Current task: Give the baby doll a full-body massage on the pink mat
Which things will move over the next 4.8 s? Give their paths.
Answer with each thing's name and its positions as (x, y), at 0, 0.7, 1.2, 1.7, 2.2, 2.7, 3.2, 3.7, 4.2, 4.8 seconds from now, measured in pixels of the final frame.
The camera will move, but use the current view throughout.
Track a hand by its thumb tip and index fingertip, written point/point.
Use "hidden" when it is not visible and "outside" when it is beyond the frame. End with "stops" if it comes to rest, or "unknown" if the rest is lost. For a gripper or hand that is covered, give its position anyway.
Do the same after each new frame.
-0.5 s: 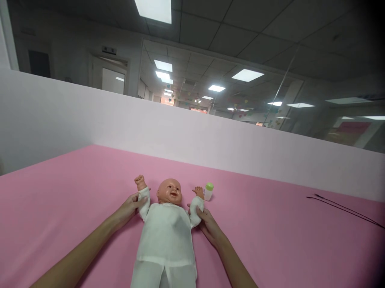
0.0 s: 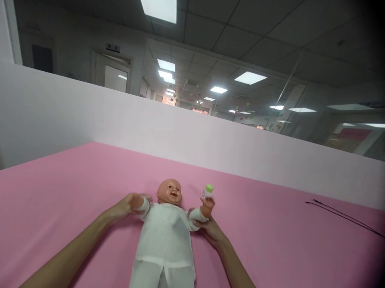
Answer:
left hand: (143, 211)/(152, 201) (141, 187)/(128, 179) (128, 195)/(125, 184) (130, 194)/(136, 182) (203, 188)/(202, 195) (206, 182)/(213, 190) (190, 196)/(212, 204) (166, 223)/(162, 207) (165, 254)/(159, 226) (160, 258)/(152, 228)
right hand: (193, 220)/(190, 212) (205, 204)/(200, 199) (213, 210)/(214, 210) (218, 209)/(216, 212) (211, 206)/(208, 204) (210, 199)/(207, 187) (197, 204)/(198, 188) (165, 230)/(167, 212) (167, 250)/(171, 225) (175, 250)/(180, 228)

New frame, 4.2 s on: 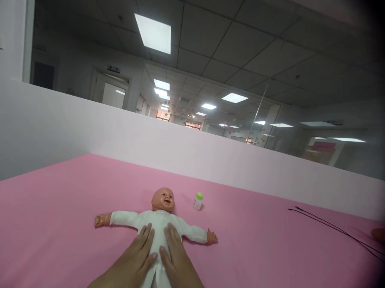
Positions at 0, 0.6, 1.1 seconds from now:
left hand: (159, 250)/(153, 229) (155, 254)/(147, 231) (154, 243)/(146, 224)
right hand: (160, 248)/(164, 228) (168, 248)/(172, 231) (169, 239)/(174, 224)

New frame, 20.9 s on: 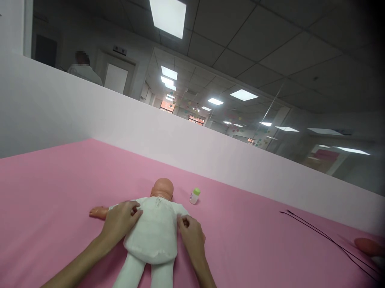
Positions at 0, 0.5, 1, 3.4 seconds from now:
left hand: (143, 209)/(141, 214) (150, 216)/(147, 201) (181, 187)/(183, 193) (167, 208)/(176, 208)
right hand: (177, 214)/(177, 226) (171, 221)/(176, 210) (197, 202)/(197, 199) (169, 199)/(171, 189)

